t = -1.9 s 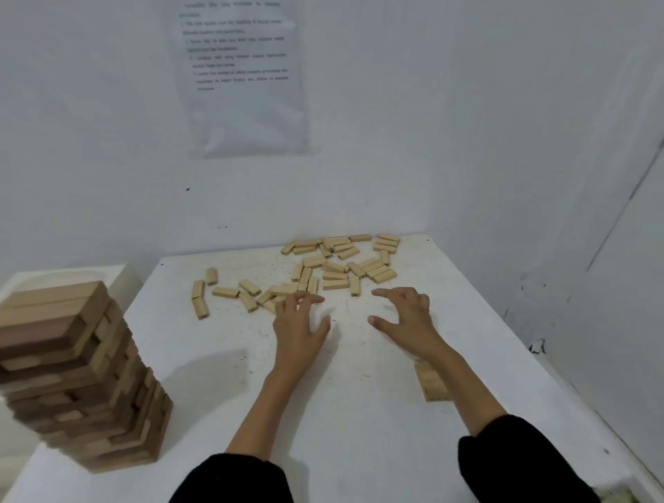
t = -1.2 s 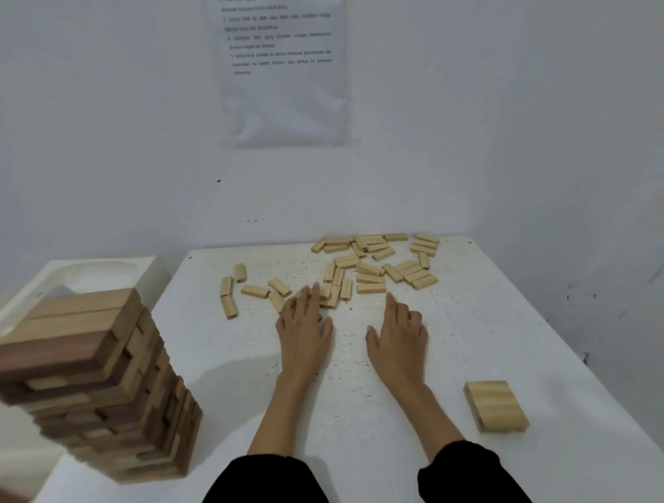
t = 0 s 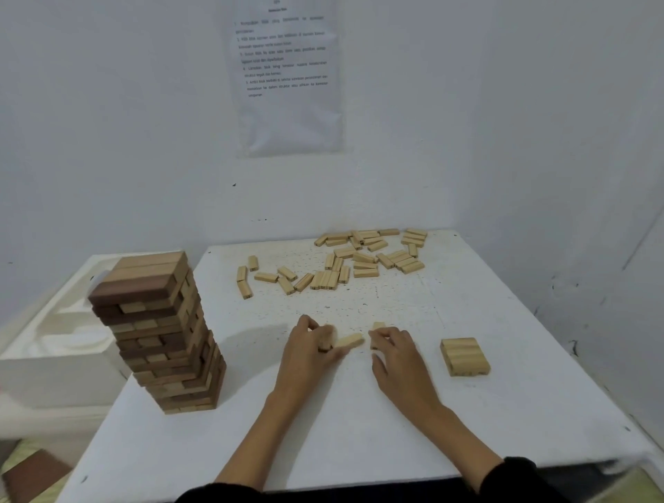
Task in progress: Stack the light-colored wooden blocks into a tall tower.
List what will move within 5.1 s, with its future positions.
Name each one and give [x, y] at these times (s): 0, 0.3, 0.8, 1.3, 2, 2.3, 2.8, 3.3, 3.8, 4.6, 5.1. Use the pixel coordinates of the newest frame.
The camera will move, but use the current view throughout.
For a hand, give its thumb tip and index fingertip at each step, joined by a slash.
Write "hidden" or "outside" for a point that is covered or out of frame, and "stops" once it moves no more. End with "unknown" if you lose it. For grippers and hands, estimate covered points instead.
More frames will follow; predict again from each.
light wooden block: [378, 331] [373, 345] [364, 345] [347, 343] [343, 343] [341, 342] [372, 336] [474, 334] [479, 347] stops
light wooden block: [350, 341] [350, 347] [340, 344] [334, 343] [330, 343] [330, 344] [360, 337] [463, 335] [468, 347] [465, 351] [465, 351]
light wooden block: [327, 339] [327, 338] [321, 336] [323, 343] [320, 343] [320, 344] [349, 337] [450, 335] [455, 347] [452, 352] [452, 352]
left hand: [347, 342]/[333, 329] [339, 338]/[330, 314] [335, 326]/[326, 318] [331, 363]/[326, 315] [334, 356]/[328, 326] [333, 359]/[328, 328] [360, 355]/[356, 323] [467, 353]/[452, 319] [479, 369]/[460, 331] [432, 310]/[427, 305] [368, 278]/[370, 263]
right hand: [375, 356]/[371, 332] [368, 358]/[370, 326] [359, 353]/[360, 330] [343, 358]/[341, 327] [341, 362]/[341, 327] [333, 359]/[331, 326] [370, 353]/[360, 321] [471, 353]/[458, 318] [478, 364]/[463, 328] [460, 338]/[449, 308] [389, 271]/[414, 250]

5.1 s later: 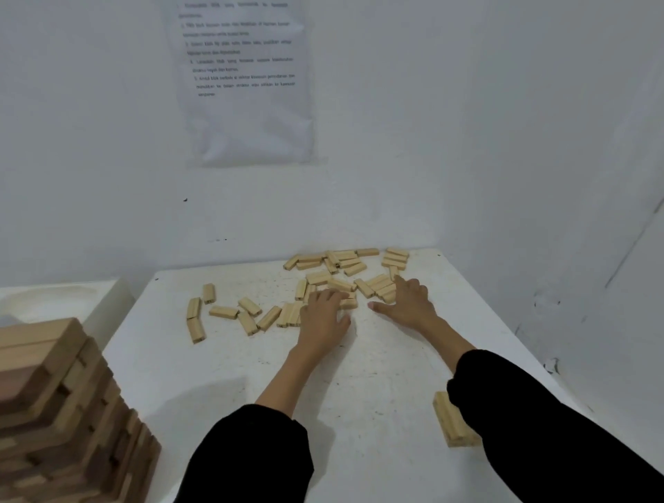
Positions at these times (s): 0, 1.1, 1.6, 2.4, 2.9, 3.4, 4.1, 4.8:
light wooden block: [348, 304] [307, 335] [289, 387] [315, 410] [316, 411] [315, 412] [442, 374] [450, 386]
pair of light wooden blocks: [389, 294] [361, 313] [328, 410] [319, 432] [319, 433] [320, 433] [453, 395] [461, 406]
left hand: [346, 312]/[347, 293] [310, 336]/[308, 321] [290, 393]/[287, 381] [323, 454]/[316, 384] outside/[289, 397] [312, 465]/[308, 407] [463, 434]/[437, 376] [475, 439]/[446, 384]
right hand: [369, 303]/[396, 276] [351, 327]/[364, 304] [305, 435]/[318, 384] [364, 426]/[350, 395] [341, 460]/[339, 408] [322, 461]/[317, 403] [469, 426]/[452, 371] [480, 431]/[464, 384]

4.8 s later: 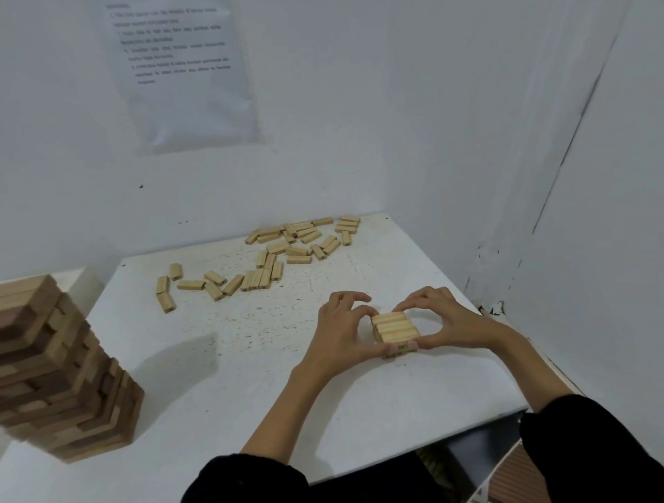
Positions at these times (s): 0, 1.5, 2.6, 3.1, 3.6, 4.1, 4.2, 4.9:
light wooden block: [317, 251] [317, 251] [300, 250] [303, 250] [300, 255] [303, 253] [304, 253] [274, 317]
pair of light wooden blocks: [330, 245] [330, 245] [329, 246] [332, 244] [333, 251] [341, 255] [342, 258] [304, 340]
left hand: [398, 346]/[380, 313] [313, 271]/[305, 260] [305, 260]/[300, 248] [297, 254]/[300, 246] [300, 259]/[302, 252] [308, 255]/[305, 242] [309, 254]/[306, 240] [278, 321]/[280, 301]
right hand: [407, 344]/[392, 309] [363, 265]/[356, 258] [330, 247]/[328, 245] [333, 241]/[332, 236] [328, 258]/[331, 246] [339, 266]/[333, 255] [342, 269]/[334, 253] [304, 349]/[295, 337]

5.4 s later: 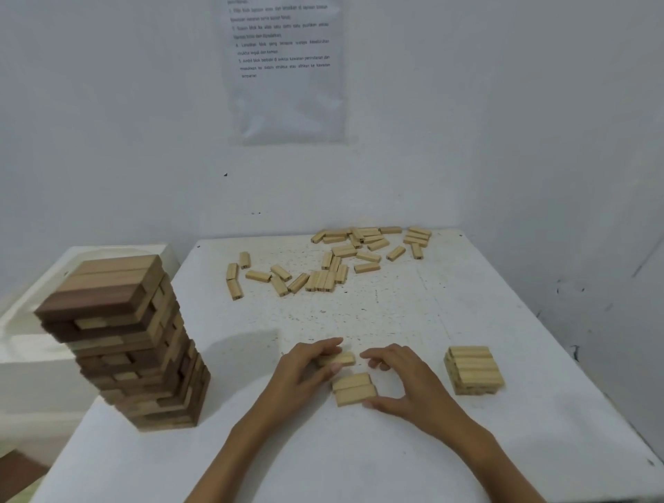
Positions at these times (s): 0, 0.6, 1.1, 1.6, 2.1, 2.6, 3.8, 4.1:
light wooden block: [336, 360] [329, 374] [324, 378] [325, 381] [403, 345] [466, 354] [460, 360] [460, 360]
pair of light wooden blocks: [354, 389] [348, 380] [344, 379] [343, 382] [424, 346] [490, 356] [483, 358] [483, 358]
left hand: [338, 362]/[344, 338] [336, 392]/[332, 349] [342, 405]/[341, 338] [340, 406]/[337, 364] [423, 370]/[413, 329] [498, 381]/[476, 339] [425, 309]/[425, 300] [399, 271]/[399, 261]
right hand: [359, 404]/[357, 357] [351, 382]/[357, 347] [343, 399]/[341, 348] [338, 404]/[335, 360] [426, 370]/[416, 329] [491, 378]/[479, 337] [460, 308]/[450, 300] [423, 273]/[427, 258]

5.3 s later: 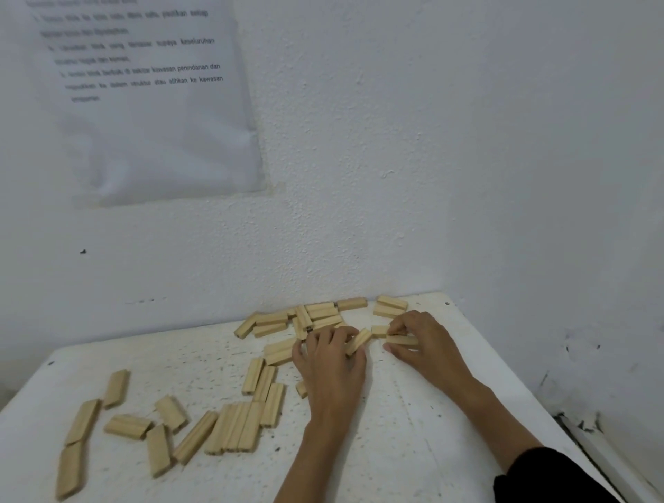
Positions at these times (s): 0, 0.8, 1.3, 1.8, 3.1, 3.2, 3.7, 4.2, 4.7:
light wooden block: [358, 341] [279, 445] outside outside outside outside outside outside outside
pair of light wooden blocks: [394, 336] [397, 473] outside outside outside outside outside outside outside
left hand: [360, 345]/[359, 337] [287, 444]/[292, 416] outside outside outside outside outside outside outside
right hand: [384, 348]/[390, 335] outside/[370, 403] outside outside outside outside outside outside outside

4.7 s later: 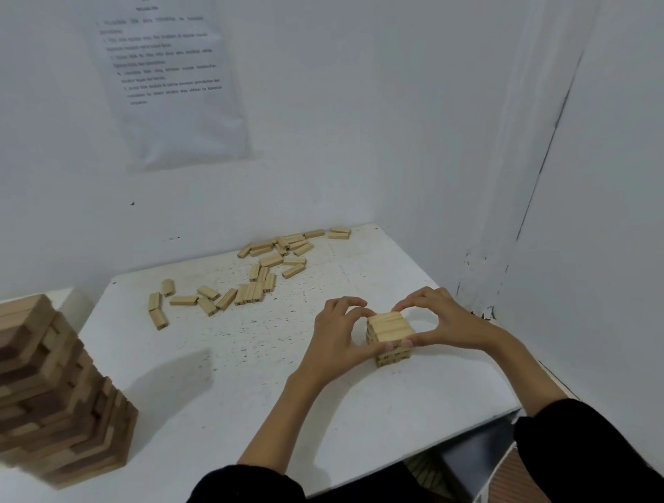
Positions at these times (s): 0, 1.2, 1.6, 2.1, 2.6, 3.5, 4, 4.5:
light wooden block: [303, 249] [303, 249] [303, 249] [303, 249] [303, 249] [323, 255] [307, 269] [254, 322]
pair of light wooden blocks: [339, 233] [339, 233] [339, 233] [339, 233] [340, 236] [350, 238] [371, 256] [299, 321]
left hand: [396, 344]/[379, 311] [381, 309]/[406, 309] [335, 292]/[342, 286] [334, 260]/[337, 253] [325, 254]/[322, 243] [320, 265]/[322, 254] [313, 267]/[310, 263] [261, 323]/[258, 314]
right hand: [398, 344]/[388, 308] [409, 303]/[388, 300] [422, 276]/[394, 282] [351, 253]/[351, 238] [334, 242]/[335, 235] [344, 244]/[345, 237] [367, 265]/[365, 254] [298, 333]/[288, 318]

